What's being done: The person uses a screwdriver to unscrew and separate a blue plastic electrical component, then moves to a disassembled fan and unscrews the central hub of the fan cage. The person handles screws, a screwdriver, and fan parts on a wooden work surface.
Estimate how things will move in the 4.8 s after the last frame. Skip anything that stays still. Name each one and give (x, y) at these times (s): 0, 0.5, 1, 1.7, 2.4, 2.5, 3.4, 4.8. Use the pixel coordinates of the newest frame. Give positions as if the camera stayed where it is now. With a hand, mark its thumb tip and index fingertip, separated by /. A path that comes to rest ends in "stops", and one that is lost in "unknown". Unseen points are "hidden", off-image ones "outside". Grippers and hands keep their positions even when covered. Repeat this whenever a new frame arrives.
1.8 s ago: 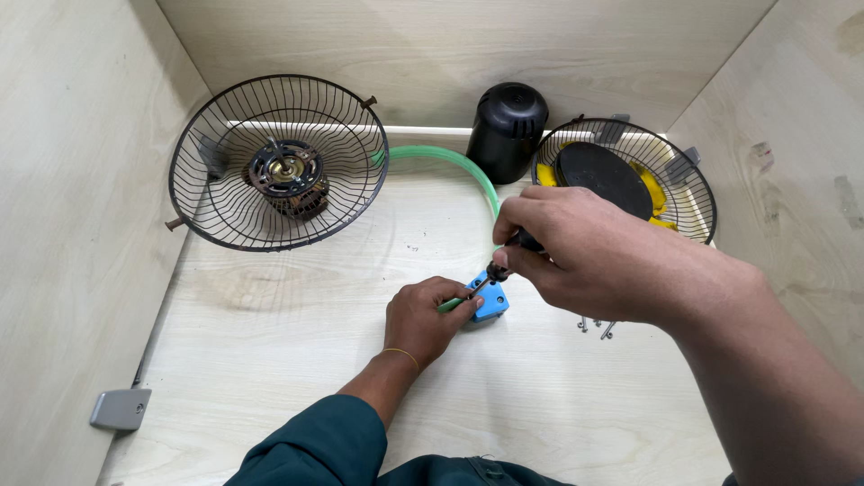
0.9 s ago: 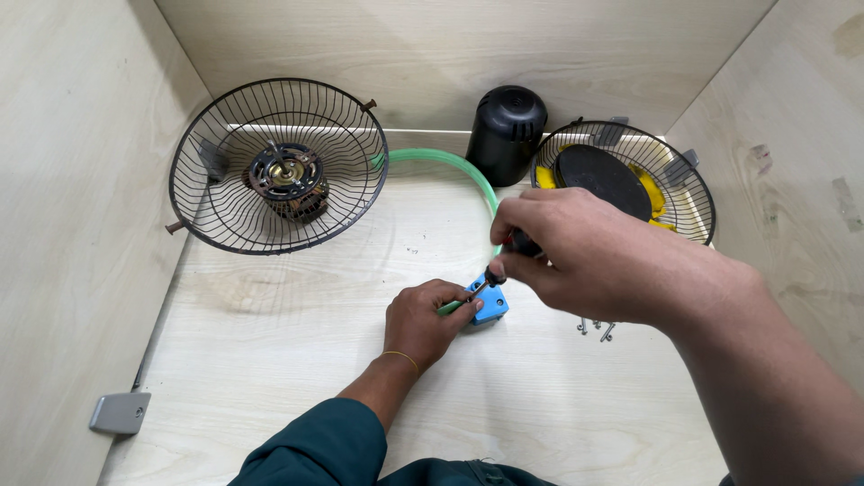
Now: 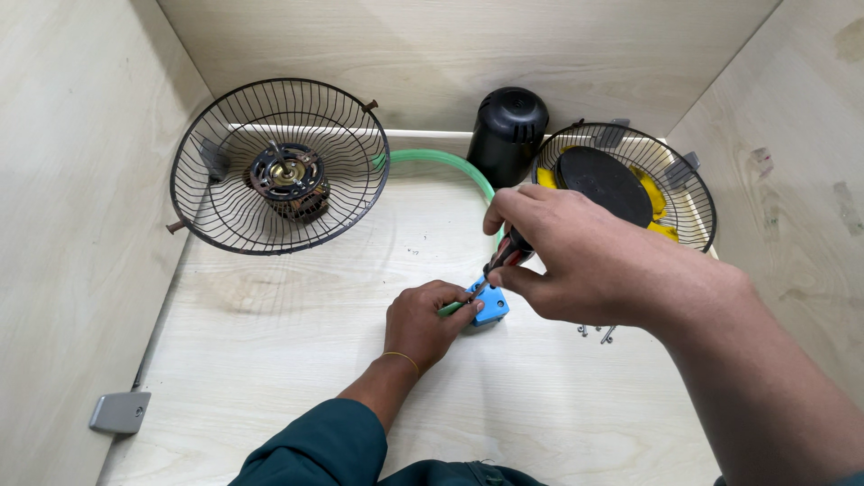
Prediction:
black and red screwdriver: (502, 261) (507, 270) (502, 263) (503, 265) (508, 267) (518, 259) (506, 272) (527, 277)
long silver screw: hidden hidden hidden hidden hidden hidden (469, 297) (471, 275)
left hand: (479, 306)/(469, 305) (479, 305)/(469, 306) (479, 308)/(469, 307) (480, 305)/(469, 305) (479, 306)/(467, 305) (479, 305)/(467, 304) (468, 308)/(468, 303) (468, 280)/(467, 277)
right hand: (493, 271)/(487, 236) (530, 279)/(502, 280) (487, 279)/(481, 252) (513, 283)/(479, 256) (528, 283)/(488, 254) (509, 277)/(516, 247) (515, 276)/(491, 274) (534, 313)/(550, 302)

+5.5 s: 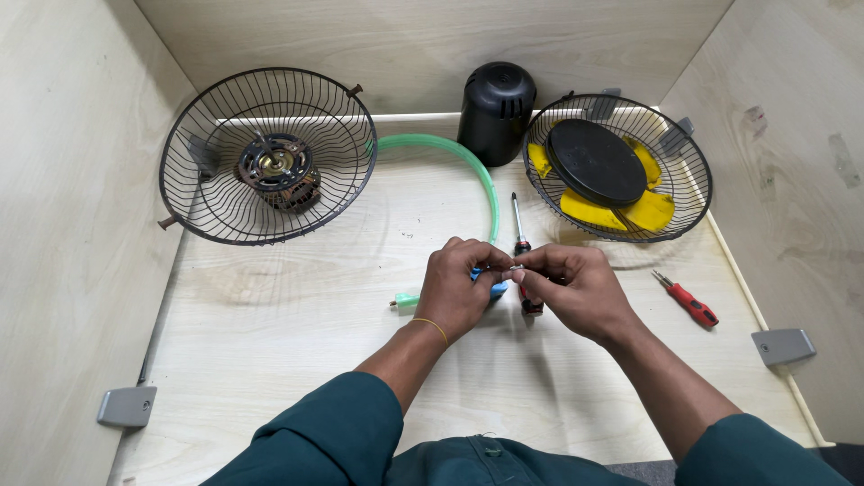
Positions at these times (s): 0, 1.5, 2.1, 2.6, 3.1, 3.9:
black and red screwdriver: (522, 252) (521, 212) (495, 232) (489, 237) (482, 236) (483, 249)
blue plastic component: (491, 285) (453, 272) stops
long silver screw: (514, 267) (530, 316) stops
left hand: (507, 272)/(508, 269) (467, 286)/(464, 274) (468, 286)/(465, 278) (469, 289)/(467, 281) (475, 285)/(468, 277) (476, 286)/(470, 280)
right hand: (516, 276)/(510, 272) (529, 213)/(539, 193) (492, 219)/(505, 200) (480, 232)/(497, 210) (474, 239)/(491, 217) (497, 263)/(472, 261)

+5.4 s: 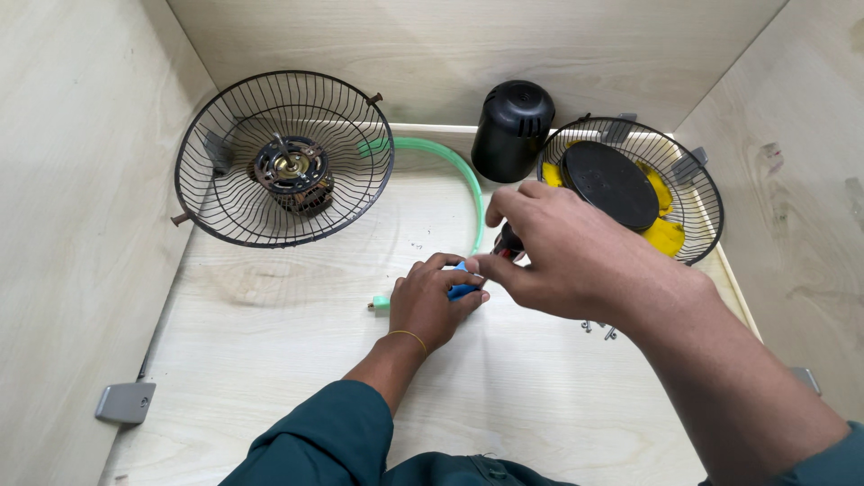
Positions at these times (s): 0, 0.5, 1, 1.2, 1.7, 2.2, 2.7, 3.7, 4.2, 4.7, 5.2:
right hand: (488, 261)/(502, 227) (497, 279)/(489, 268) (491, 253)/(497, 230) (518, 278)/(495, 272) (489, 245)/(506, 224) (505, 272)/(485, 267) (483, 252)/(497, 232) (484, 264)/(477, 235) (515, 273)/(497, 261) (473, 251)/(473, 200) (487, 270)/(478, 245)

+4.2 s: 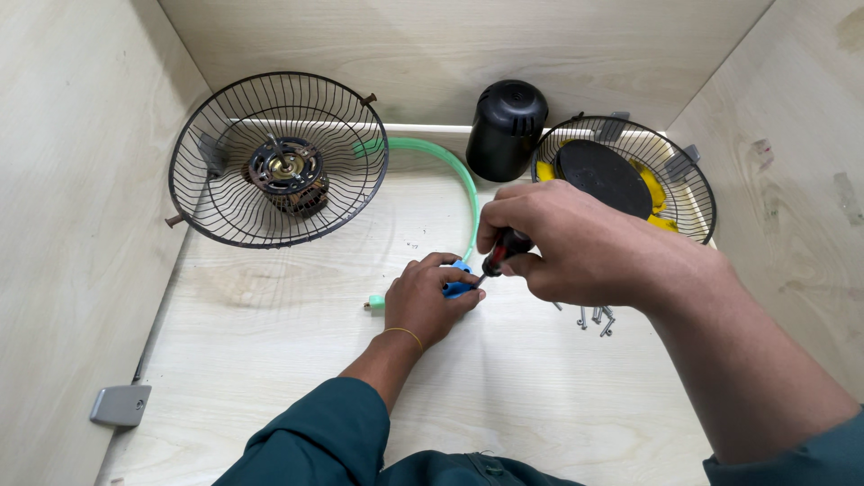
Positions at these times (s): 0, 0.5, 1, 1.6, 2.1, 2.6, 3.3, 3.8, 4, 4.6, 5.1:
right hand: (512, 270)/(494, 259) (471, 249)/(471, 198) (485, 267)/(476, 242) (482, 253)/(494, 231) (496, 270)/(474, 254) (495, 257)/(499, 233) (497, 258)/(493, 238) (519, 268)/(479, 251) (500, 265)/(500, 253) (507, 258)/(510, 240) (499, 264)/(472, 245)

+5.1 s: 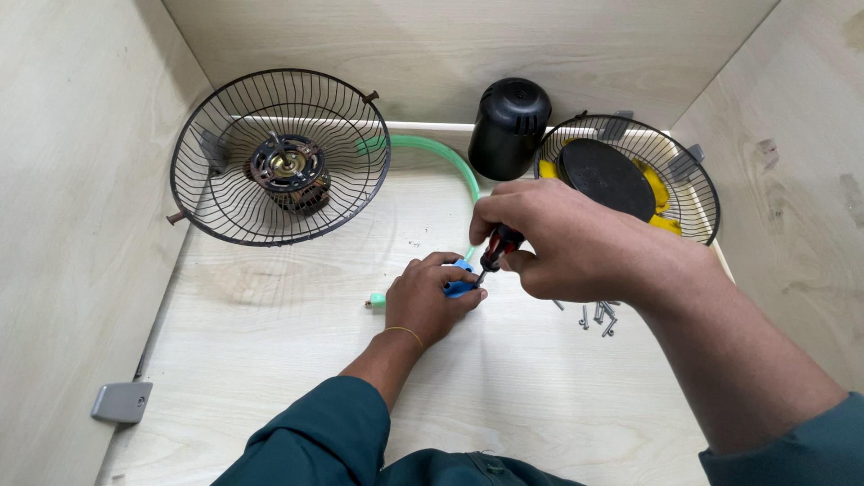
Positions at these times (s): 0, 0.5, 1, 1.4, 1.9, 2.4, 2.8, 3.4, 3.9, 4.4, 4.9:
right hand: (501, 264)/(475, 245) (501, 262)/(510, 254) (495, 259)/(474, 234) (508, 252)/(509, 242) (528, 272)/(497, 273) (497, 254)/(507, 230) (510, 262)/(509, 244) (496, 255)/(511, 227) (514, 271)/(490, 269) (481, 258)/(487, 226) (528, 271)/(488, 266)

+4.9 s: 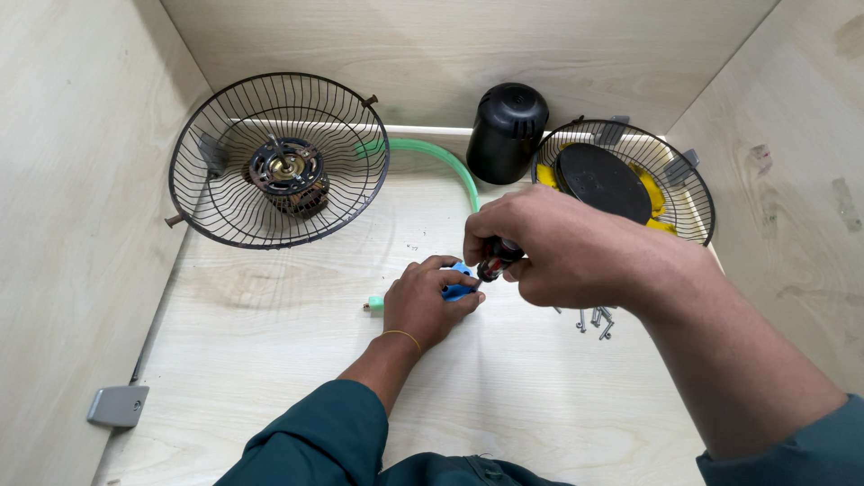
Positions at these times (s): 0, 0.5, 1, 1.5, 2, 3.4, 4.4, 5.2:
black and red screwdriver: (494, 265) (502, 248) (497, 259) (494, 253) (497, 247) (503, 245) (498, 250) (502, 252)
right hand: (526, 272)/(486, 268) (481, 264)/(493, 231) (515, 277)/(505, 270) (503, 263)/(480, 244) (490, 256)/(497, 235) (487, 263)/(499, 238) (495, 258)/(472, 239) (495, 250)/(504, 236)

